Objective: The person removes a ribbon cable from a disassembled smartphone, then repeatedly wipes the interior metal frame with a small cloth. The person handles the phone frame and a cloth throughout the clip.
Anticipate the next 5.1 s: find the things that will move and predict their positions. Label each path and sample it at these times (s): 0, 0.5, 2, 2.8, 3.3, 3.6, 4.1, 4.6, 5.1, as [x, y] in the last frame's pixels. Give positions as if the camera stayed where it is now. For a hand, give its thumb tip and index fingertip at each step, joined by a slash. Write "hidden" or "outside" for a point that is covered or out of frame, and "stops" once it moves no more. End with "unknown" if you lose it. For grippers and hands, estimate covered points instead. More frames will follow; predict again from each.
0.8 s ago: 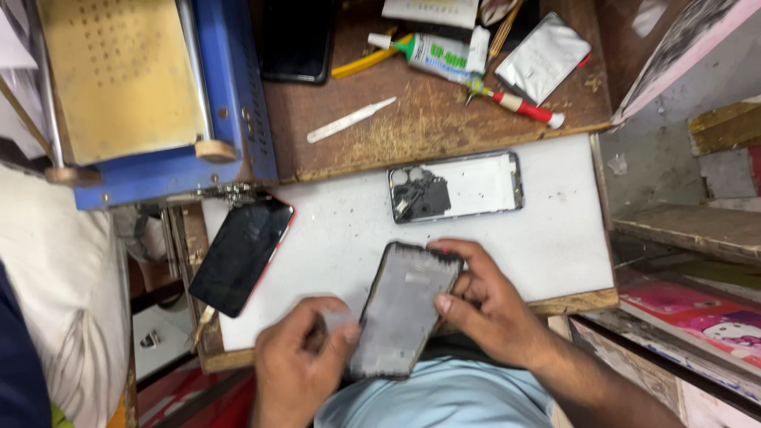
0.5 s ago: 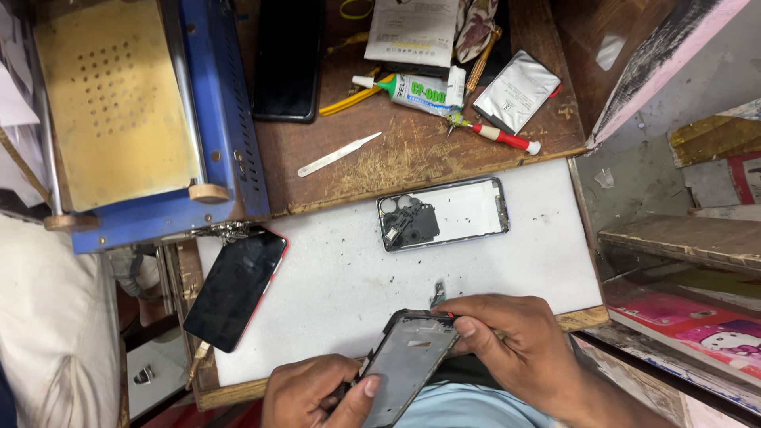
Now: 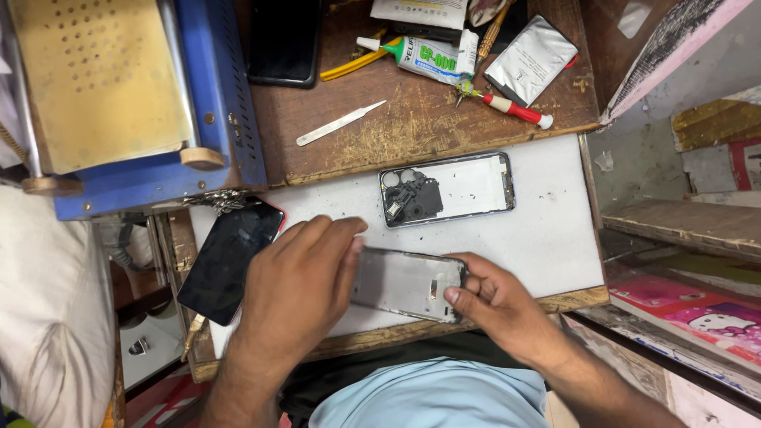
gray metal phone frame with black edges: [398, 283] [403, 277] [399, 277] [405, 285] [401, 284] [399, 282] [400, 280] [408, 254] [350, 266]
small thin gray scraper blade: [382, 296] [415, 282] hidden hidden hidden hidden hidden [360, 298] [352, 280]
left hand: [359, 261]/[357, 237] [414, 292]/[411, 280] [463, 287]/[460, 280] [358, 248]/[351, 245] [358, 248]/[356, 244] [410, 270]/[404, 265] [389, 257]/[385, 255] [374, 302]/[372, 300] [363, 280]/[358, 283]
right hand: [447, 295]/[433, 264] [459, 299]/[441, 274] [454, 320]/[444, 293] [445, 314]/[436, 286] [443, 314]/[437, 283] [442, 313]/[438, 283] [446, 313]/[441, 287] [456, 301]/[447, 273] [428, 303]/[417, 285]

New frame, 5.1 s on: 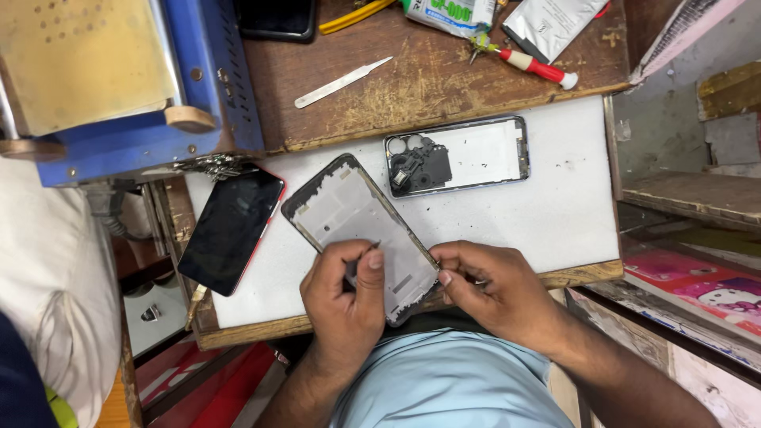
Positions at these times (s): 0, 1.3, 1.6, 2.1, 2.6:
gray metal phone frame with black edges: [363, 238] [382, 239] [381, 236] stops
small thin gray scraper blade: [365, 253] [382, 247] stops
left hand: [377, 253]/[371, 256] [395, 249]/[389, 249] stops
right hand: [443, 279]/[432, 260] [451, 282]/[439, 269] [450, 275]/[438, 259] [449, 263]/[436, 258] [453, 282]/[435, 255]

